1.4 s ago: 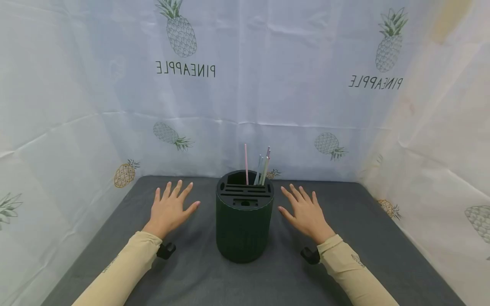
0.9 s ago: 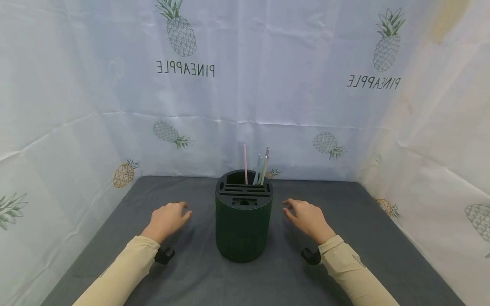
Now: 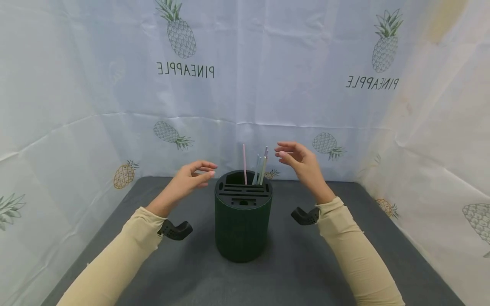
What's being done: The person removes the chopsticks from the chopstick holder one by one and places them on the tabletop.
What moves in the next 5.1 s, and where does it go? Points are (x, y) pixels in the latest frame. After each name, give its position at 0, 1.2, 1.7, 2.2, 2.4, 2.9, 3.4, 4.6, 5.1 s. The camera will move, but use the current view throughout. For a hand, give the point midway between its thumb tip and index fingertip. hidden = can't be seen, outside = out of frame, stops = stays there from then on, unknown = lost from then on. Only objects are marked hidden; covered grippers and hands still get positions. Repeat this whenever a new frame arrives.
purple plastic straw: (264, 167) (263, 166) (264, 160) (286, 120) (309, 118) (293, 212) (280, 231) (277, 233) (277, 233)
left hand: (214, 172) (220, 186) stops
right hand: (279, 150) (261, 167) (264, 157) (296, 96) (319, 94) (293, 184) (279, 207) (286, 176) (273, 160)

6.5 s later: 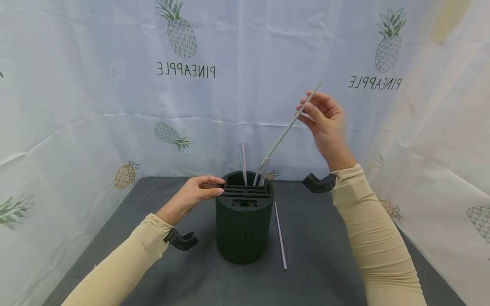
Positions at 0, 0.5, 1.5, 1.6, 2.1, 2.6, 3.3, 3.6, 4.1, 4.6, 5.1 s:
pale green plastic straw: (291, 125) (315, 171) (292, 235) stops
pink plastic straw: hidden (265, 172) (265, 172) (265, 172) (265, 172) (265, 172) (265, 172) (265, 172) (265, 172) (264, 171) (298, 130)
right hand: (308, 99) (327, 139) (287, 208) (286, 210) (284, 212) (284, 213) (291, 168) (279, 163) (266, 173) (266, 169) (316, 107)

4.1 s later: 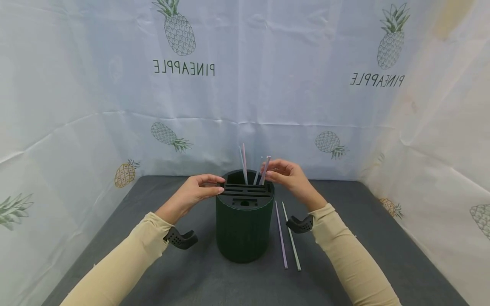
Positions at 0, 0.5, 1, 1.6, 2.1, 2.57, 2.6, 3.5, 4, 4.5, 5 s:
pink plastic straw: (265, 171) (264, 170) (298, 129) (310, 201) (303, 230) (302, 238) stops
right hand: (266, 172) (266, 168) (317, 105) (314, 169) (300, 201) (296, 213) (295, 213) (294, 216) (299, 183) (278, 167) (265, 175)

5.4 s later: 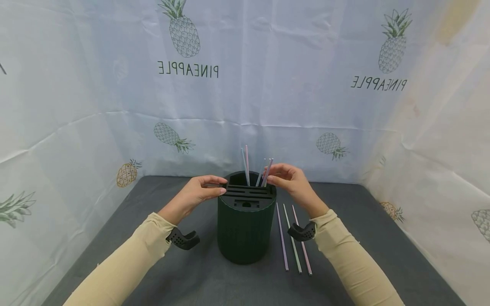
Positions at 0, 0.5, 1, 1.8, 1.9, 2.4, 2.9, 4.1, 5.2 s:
pale green plastic straw: (266, 173) (268, 168) (296, 141) (318, 214) (317, 221) (314, 237) stops
right hand: (268, 177) (269, 171) (313, 116) (319, 185) (317, 192) (308, 213) (305, 216) (299, 175) (274, 168)

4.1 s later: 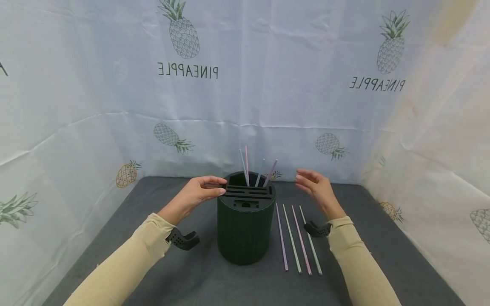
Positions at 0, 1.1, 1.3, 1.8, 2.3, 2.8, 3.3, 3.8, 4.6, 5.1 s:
purple plastic straw: (270, 173) (272, 169) (279, 158) (331, 144) (332, 214) (323, 236) (321, 240) stops
right hand: (298, 175) (273, 168) (286, 149) (352, 120) (334, 181) (318, 208) (314, 217) (312, 219) (313, 192) (294, 159)

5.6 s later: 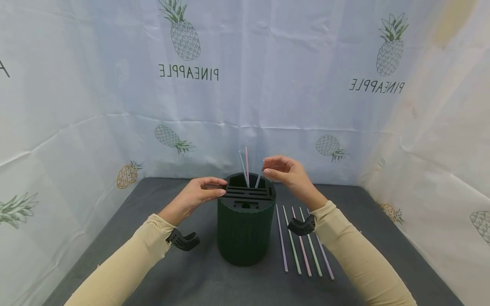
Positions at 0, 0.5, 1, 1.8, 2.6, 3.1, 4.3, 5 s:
light blue plastic straw: (260, 174) (260, 173) (279, 149) (334, 190) (331, 240) (329, 243) (329, 245) (327, 240)
right hand: (264, 168) (260, 173) (297, 126) (343, 157) (325, 210) (321, 218) (320, 216) (303, 144)

